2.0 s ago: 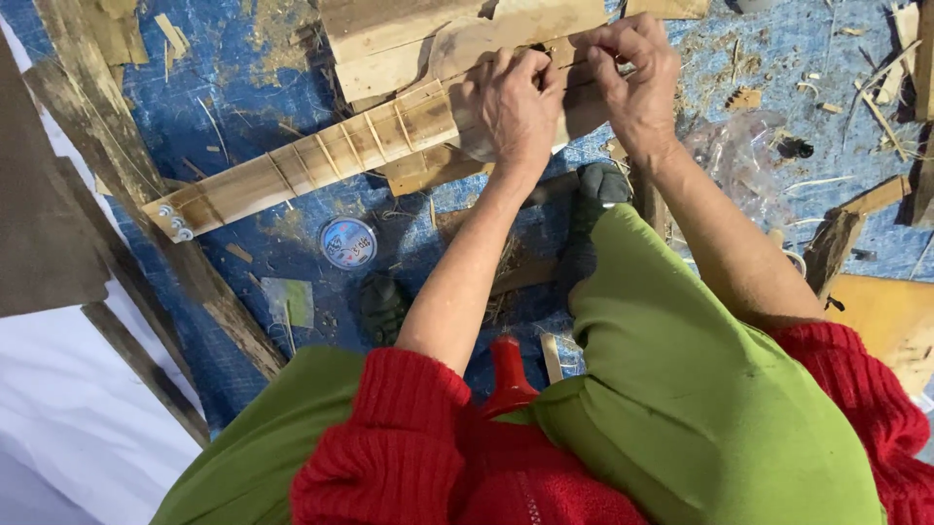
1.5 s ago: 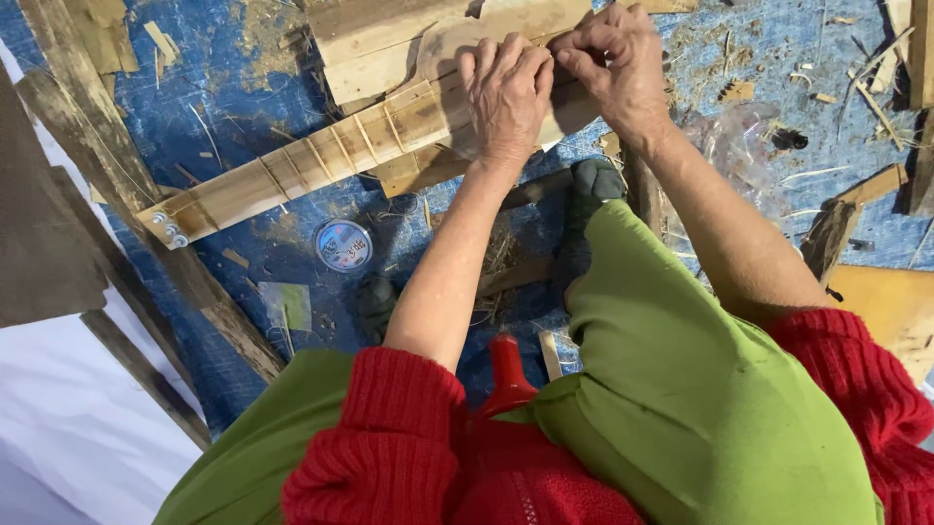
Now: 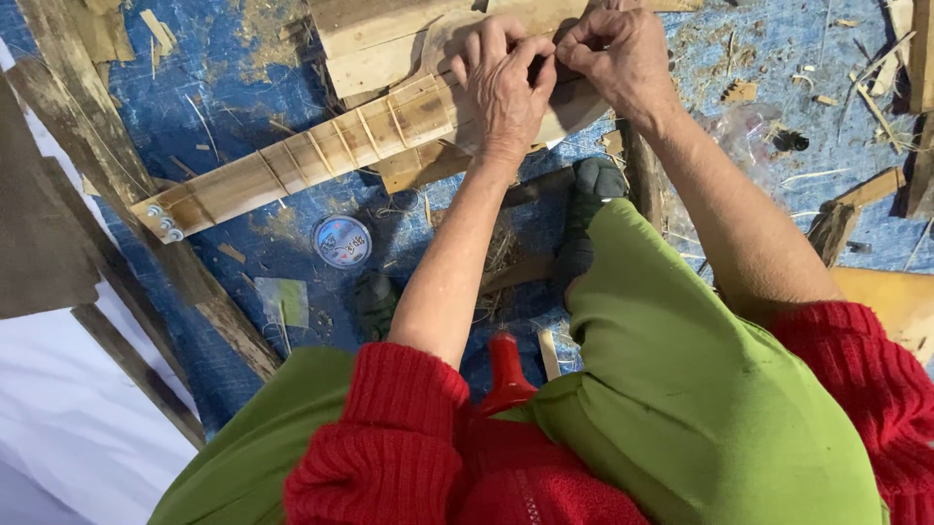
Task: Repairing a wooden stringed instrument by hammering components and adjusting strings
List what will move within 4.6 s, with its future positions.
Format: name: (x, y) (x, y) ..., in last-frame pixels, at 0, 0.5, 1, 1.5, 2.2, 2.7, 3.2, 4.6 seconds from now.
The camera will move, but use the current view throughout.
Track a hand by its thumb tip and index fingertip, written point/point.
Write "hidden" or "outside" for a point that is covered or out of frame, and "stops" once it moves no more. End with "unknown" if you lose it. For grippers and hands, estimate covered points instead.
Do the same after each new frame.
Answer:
claw hammer with wooden handle: (645, 175) (645, 175) (642, 164) (697, 133) (641, 146) stops
left hand: (551, 62)/(551, 53) (549, 62)/(551, 58) (546, 59)/(548, 61) (544, 57)/(546, 62) (547, 72)/(541, 52) (545, 71)/(538, 54) (543, 65)/(534, 58) (542, 68)/(528, 56)
right hand: (563, 44)/(566, 52) (573, 36)/(576, 40) (616, 129)/(649, 104) (696, 78)/(695, 93) (610, 89)/(610, 102) stops

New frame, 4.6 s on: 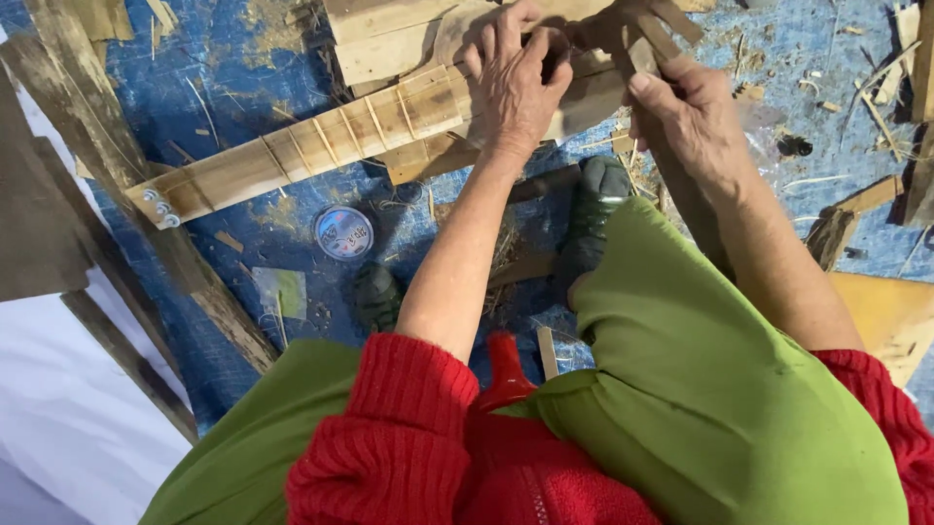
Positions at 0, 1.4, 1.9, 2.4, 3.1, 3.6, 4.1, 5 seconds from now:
claw hammer with wooden handle: (671, 143) (694, 143) (699, 129) (708, 121) (727, 127) (743, 130) (763, 142) (679, 165)
left hand: (559, 62)/(546, 49) (547, 63)/(558, 25) (565, 55)/(578, 36) (570, 54)/(581, 34) (565, 36)/(567, 27) (569, 49)/(576, 36) (556, 62)/(562, 37) (493, 136)/(492, 126)
right hand: (633, 81)/(632, 98) (635, 76)/(625, 86) (665, 79)/(660, 96) (665, 78)/(662, 96) (666, 79)/(661, 92) (664, 86)/(655, 95) (680, 84)/(671, 97) (642, 127)/(665, 101)

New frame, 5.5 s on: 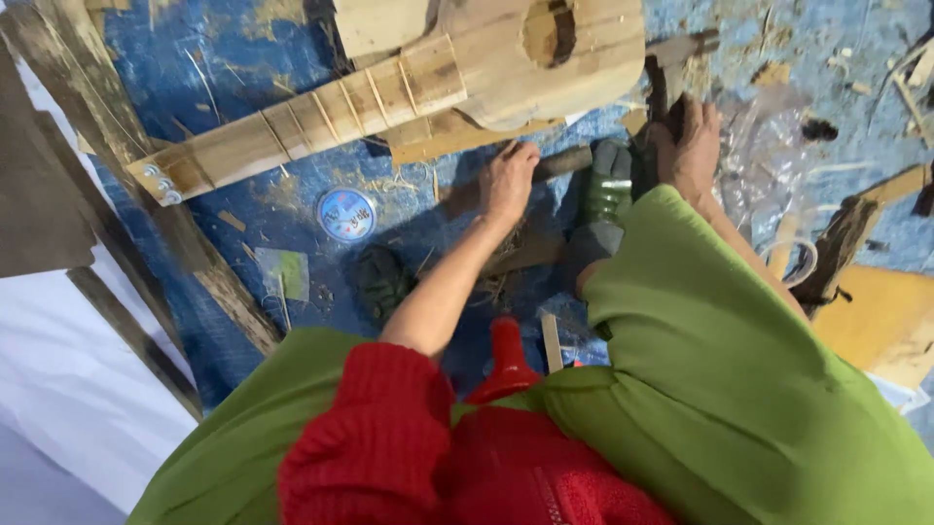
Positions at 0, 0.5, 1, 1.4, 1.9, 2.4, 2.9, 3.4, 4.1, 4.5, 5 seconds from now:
claw hammer with wooden handle: (667, 139) (672, 165) stops
small metal nail: hidden hidden hidden (599, 119) (585, 120) hidden hidden hidden hidden hidden (583, 25)
left hand: (536, 156)/(537, 158) (532, 154)/(526, 151) (560, 177)/(558, 170) (588, 119)/(564, 103) (581, 114)/(556, 98) (562, 69)/(560, 64) (566, 35)/(572, 24) (565, 29)/(571, 32) (573, 30)/(573, 30) (573, 31)/(574, 29) (577, 29)/(582, 27)
right hand: (656, 129)/(681, 99) (654, 134)/(684, 96) (668, 112)/(693, 84) (598, 125)/(588, 114) (576, 132)/(580, 121) (599, 50)/(606, 50) (588, 19)/(592, 20) (595, 25)/(592, 21) (582, 27)/(584, 21) (587, 28)/(579, 24) (589, 23)/(591, 22)

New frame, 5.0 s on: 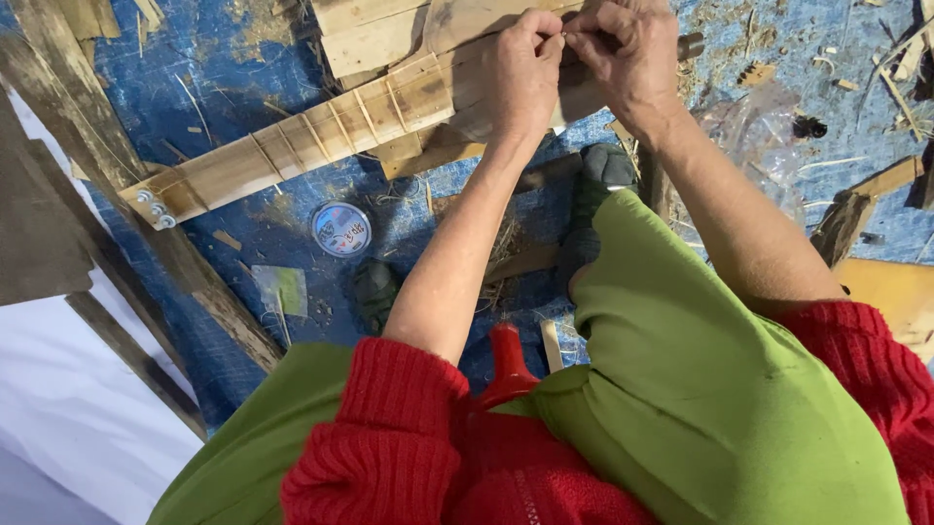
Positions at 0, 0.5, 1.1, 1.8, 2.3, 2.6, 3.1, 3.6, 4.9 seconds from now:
claw hammer with wooden handle: (654, 172) (654, 172) (654, 172) (654, 172) (654, 172) (654, 172) (654, 172) (654, 172) (659, 148)
right hand: (569, 31)/(571, 30) (575, 34)/(571, 34) (584, 39)/(571, 30) (576, 20)/(575, 32) (568, 20)/(571, 30) (571, 21)/(577, 34) (569, 23)/(572, 32) (566, 23)/(570, 34) (650, 113)/(672, 87)

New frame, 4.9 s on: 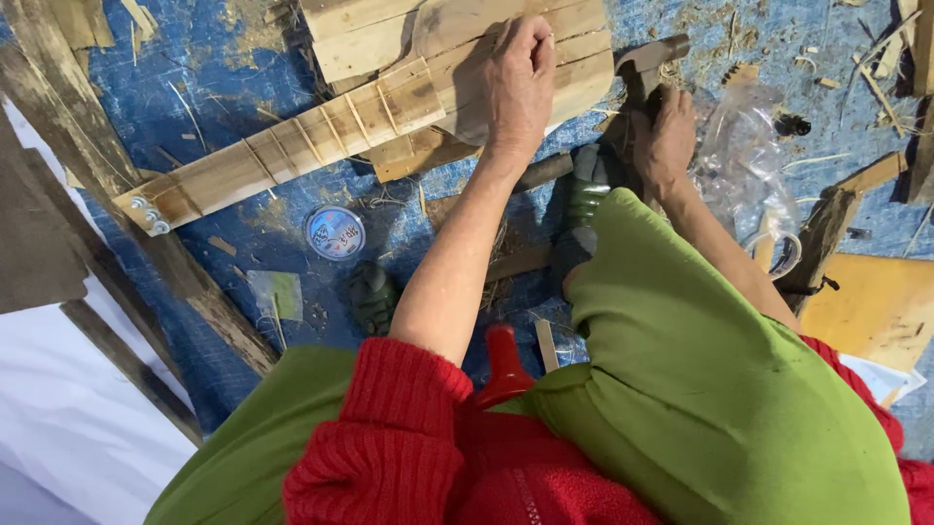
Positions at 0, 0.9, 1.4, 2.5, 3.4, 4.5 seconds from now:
claw hammer with wooden handle: (648, 149) (645, 143) (644, 145) (646, 144) (642, 140) (651, 173)
right hand: (639, 115)/(660, 89) (609, 82)/(611, 85) (608, 81)/(613, 94) (616, 76)/(607, 69) (605, 75)/(592, 57) (624, 150)/(647, 107)

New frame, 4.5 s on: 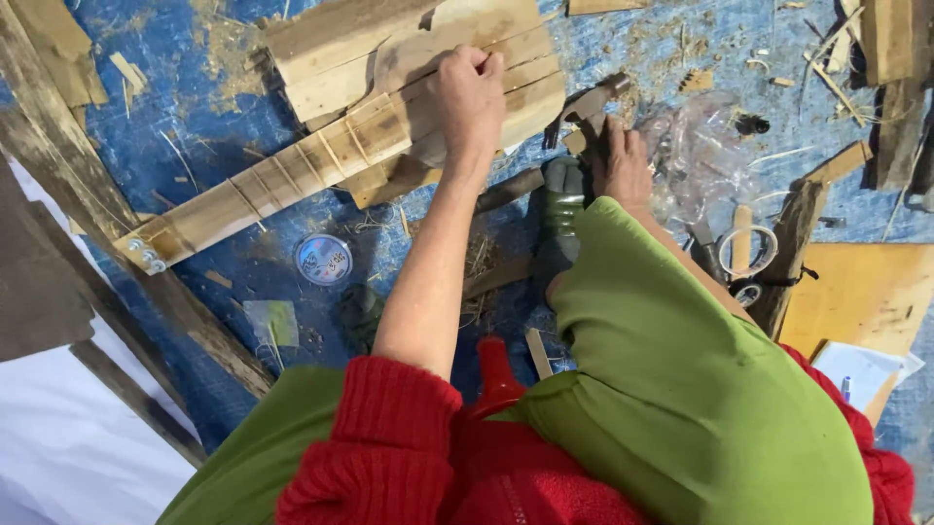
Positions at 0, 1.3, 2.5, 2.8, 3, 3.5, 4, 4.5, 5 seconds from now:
claw hammer with wooden handle: (619, 178) (581, 197) stops
left hand: (497, 58)/(499, 75) (568, 178)/(567, 184) (302, 176)/(279, 167) (439, 127)/(436, 121) (483, 92)/(480, 79) (487, 80)/(500, 88) (486, 83)/(496, 68) stops
right hand: (594, 157)/(611, 115) (573, 187)/(562, 167) (572, 129)/(574, 136) (529, 79)/(535, 79) (514, 65)/(518, 58) (494, 63)/(507, 63) (507, 53)/(501, 56) (505, 62)/(505, 62) (501, 59)/(508, 57)

